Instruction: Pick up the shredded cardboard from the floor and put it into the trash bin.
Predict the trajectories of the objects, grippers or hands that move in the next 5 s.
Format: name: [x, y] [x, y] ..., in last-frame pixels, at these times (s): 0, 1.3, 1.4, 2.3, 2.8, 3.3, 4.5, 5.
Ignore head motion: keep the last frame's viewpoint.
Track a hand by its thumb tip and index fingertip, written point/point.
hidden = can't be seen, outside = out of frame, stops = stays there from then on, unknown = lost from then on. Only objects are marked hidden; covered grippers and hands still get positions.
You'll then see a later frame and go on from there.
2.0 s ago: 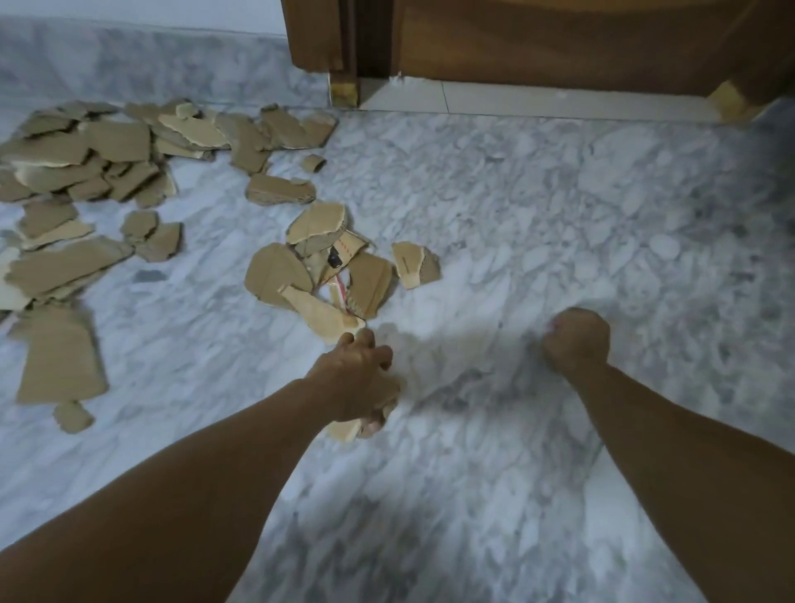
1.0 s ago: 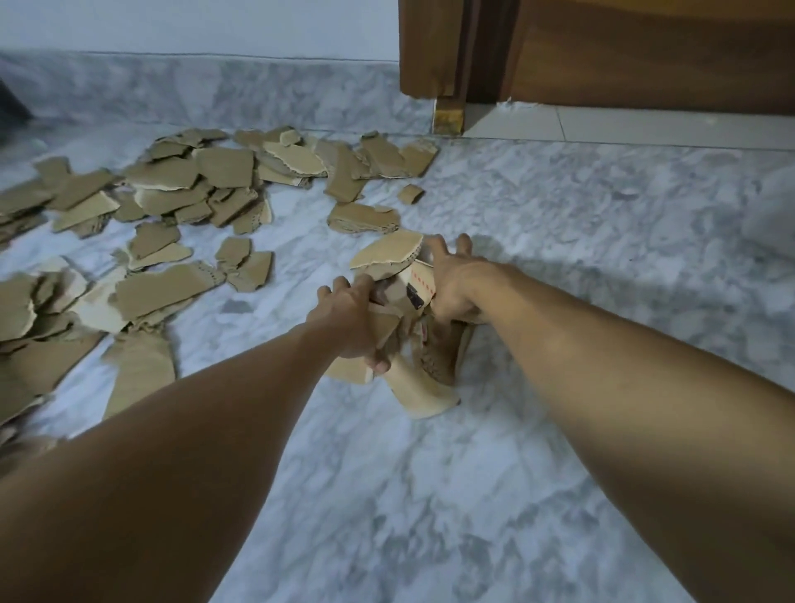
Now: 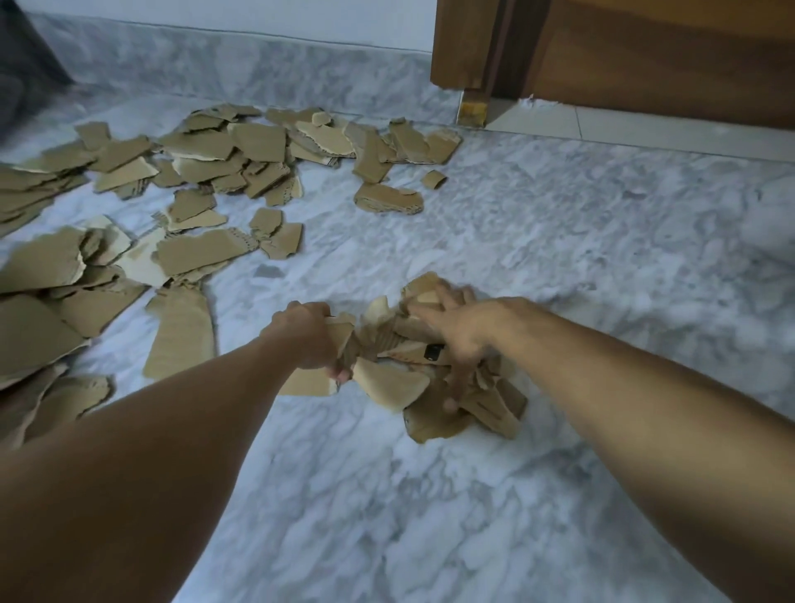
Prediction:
handful of torn cardboard pieces: [333, 358] [227, 451] [227, 448] outside hidden hidden hidden hidden
bunch of taped cardboard scraps: [447, 367] [409, 391] [411, 383] [164, 320] hidden hidden hidden hidden
left hand: [341, 376]/[328, 332] [218, 451]/[214, 421] [221, 454]/[210, 422] outside unknown
right hand: [453, 395]/[407, 298] [403, 411]/[428, 353] [404, 402]/[422, 348] [175, 375]/[227, 300] unknown

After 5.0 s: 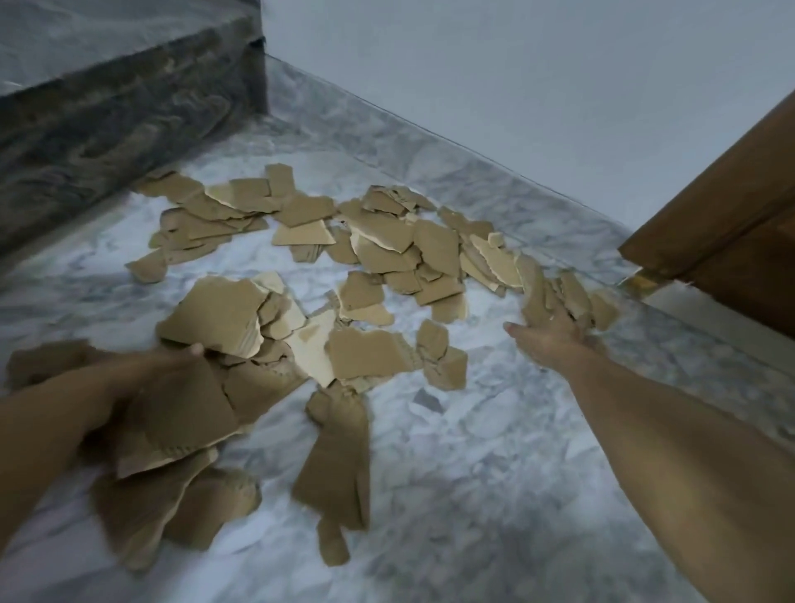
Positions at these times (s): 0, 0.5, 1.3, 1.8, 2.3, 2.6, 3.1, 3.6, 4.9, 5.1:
large bunch of brown cardboard scraps: hidden [368, 321] [333, 331] [332, 379] [320, 383] [321, 395] [302, 369] outside hidden hidden
right hand: [496, 320]/[548, 301] [498, 258]/[544, 268] [366, 332]/[388, 270] [401, 315]/[433, 309] [339, 384]/[387, 343] [337, 396]/[372, 359] [321, 354]/[346, 313] outside/[53, 48] [241, 257]/[250, 269] [368, 346]/[388, 326]

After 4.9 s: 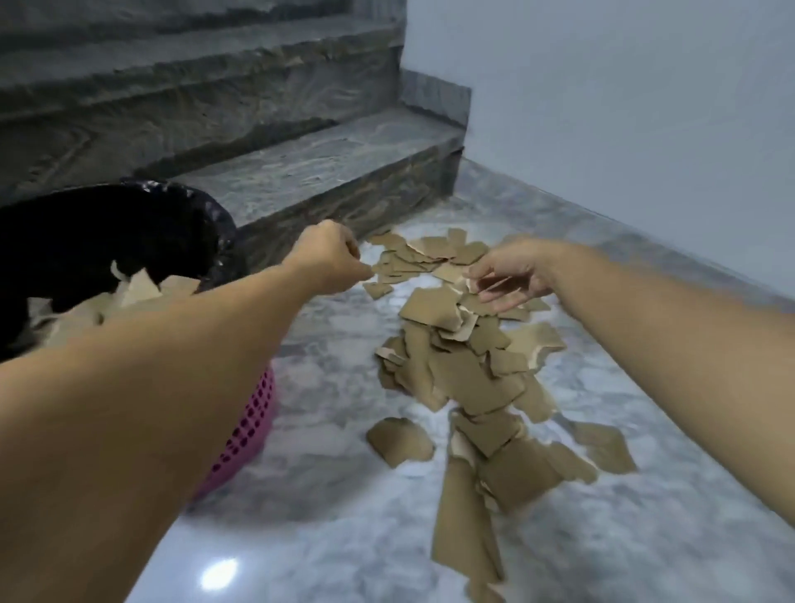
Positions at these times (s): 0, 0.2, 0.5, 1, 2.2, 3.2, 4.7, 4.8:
bunch of flat cardboard scraps: [462, 370] [462, 370] [481, 377] [474, 371] [477, 385] [292, 162] hidden hidden
left hand: [376, 269]/[360, 269] [427, 360]/[402, 349] [470, 366]/[411, 351] [451, 352]/[395, 344] [435, 379]/[429, 372] [199, 178]/[188, 170] [460, 521]/[456, 400] [460, 526]/[459, 409]
right hand: [467, 277]/[470, 284] [529, 356]/[543, 350] [574, 396]/[601, 402] [509, 341]/[548, 337] [506, 391]/[504, 375] [361, 175]/[352, 150] [549, 537]/[504, 418] [535, 542]/[484, 427]

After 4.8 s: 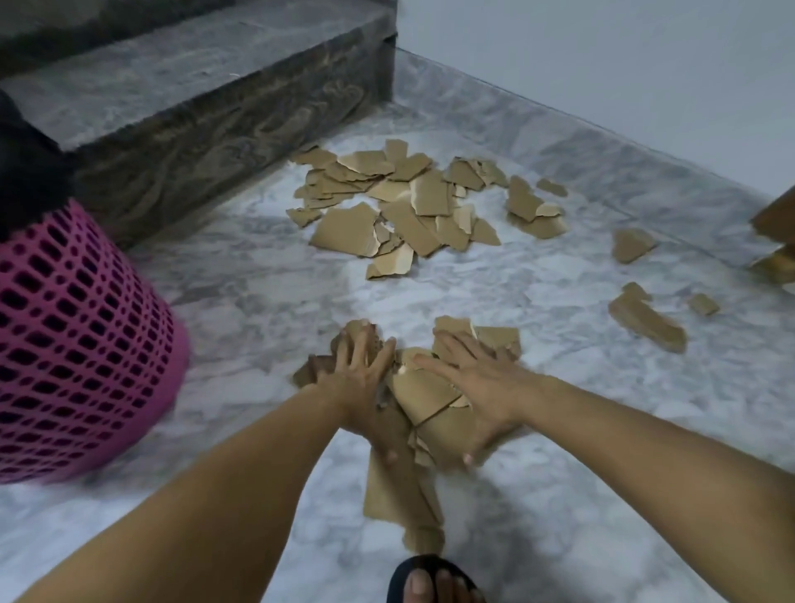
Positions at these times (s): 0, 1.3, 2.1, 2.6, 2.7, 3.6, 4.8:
bunch of corrugated cardboard scraps: [422, 398] [413, 391] [389, 342] outside outside hidden hidden
few stacked cardboard pieces: hidden [454, 441] [454, 441] [454, 441] [454, 441] [454, 441] [474, 427]
left hand: [392, 456]/[391, 337] [386, 417]/[357, 354] [342, 345]/[325, 320] [81, 68]/[65, 54] outside outside [451, 482]/[459, 389]
right hand: [469, 461]/[416, 352] [425, 384]/[453, 327] [437, 305]/[459, 280] outside outside [212, 90]/[242, 99] [494, 430]/[497, 381]

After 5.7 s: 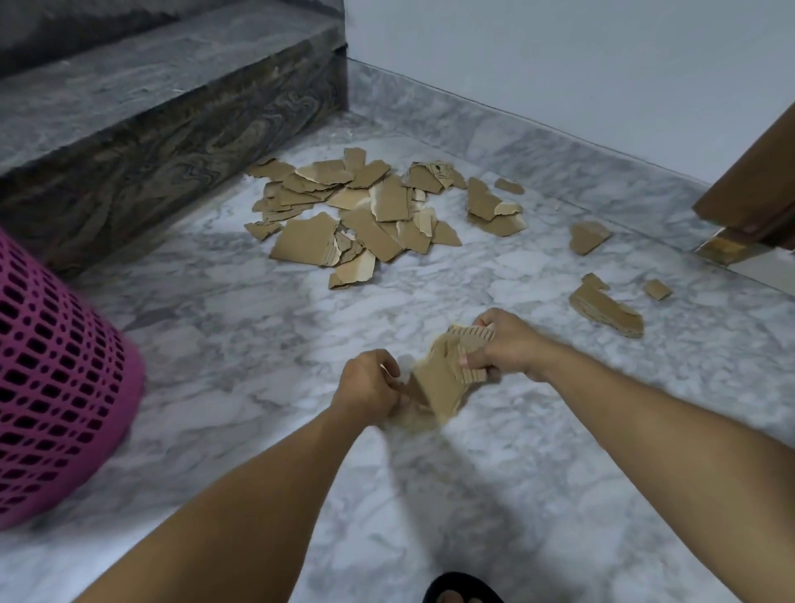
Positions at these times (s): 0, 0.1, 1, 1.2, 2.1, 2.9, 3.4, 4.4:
pink trash bin with black liner: [56, 379] [56, 379] [56, 379] [56, 379] [56, 379] [56, 379] [56, 379] [79, 286]
few stacked cardboard pieces: [445, 370] [459, 331] [382, 223] hidden hidden hidden hidden hidden
heap of torn cardboard pieces: [363, 226] [363, 226] [359, 226] [361, 230] [374, 223] outside outside [110, 109]
left hand: [398, 399]/[399, 381] [383, 370]/[391, 363] [353, 242]/[288, 230] [361, 255]/[297, 225] [333, 252]/[316, 236] outside outside outside
right hand: [461, 363]/[472, 335] [469, 331]/[478, 311] [384, 207]/[425, 215] [369, 226]/[415, 213] [389, 216]/[407, 208] outside outside [81, 83]/[103, 74]

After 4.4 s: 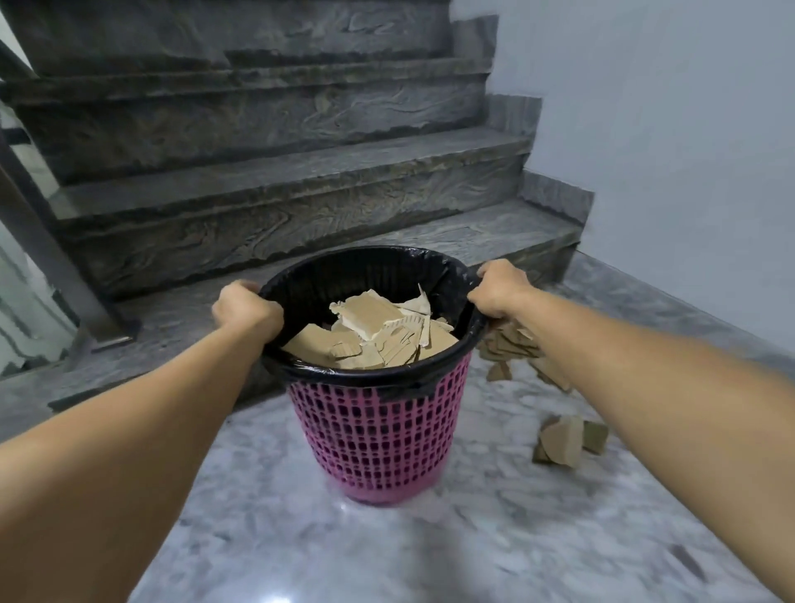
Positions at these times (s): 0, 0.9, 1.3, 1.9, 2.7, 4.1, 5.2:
pink trash bin with black liner: [375, 373] [533, 380] stops
small stack of cardboard scraps: [568, 441] [568, 441] [568, 441] [583, 451] [584, 427] [630, 419] [629, 446]
elongated cardboard scraps: hidden hidden outside outside outside outside [722, 427]
left hand: [261, 309]/[255, 289] [503, 284]/[481, 270] [696, 382]/[675, 380] [597, 475]/[616, 423] [639, 440]/[559, 415] [621, 416]/[627, 409] [642, 462]/[611, 431]
right hand: [475, 292]/[477, 283] [645, 303]/[651, 308] outside outside outside [778, 441]/outside [699, 425]/[727, 429]

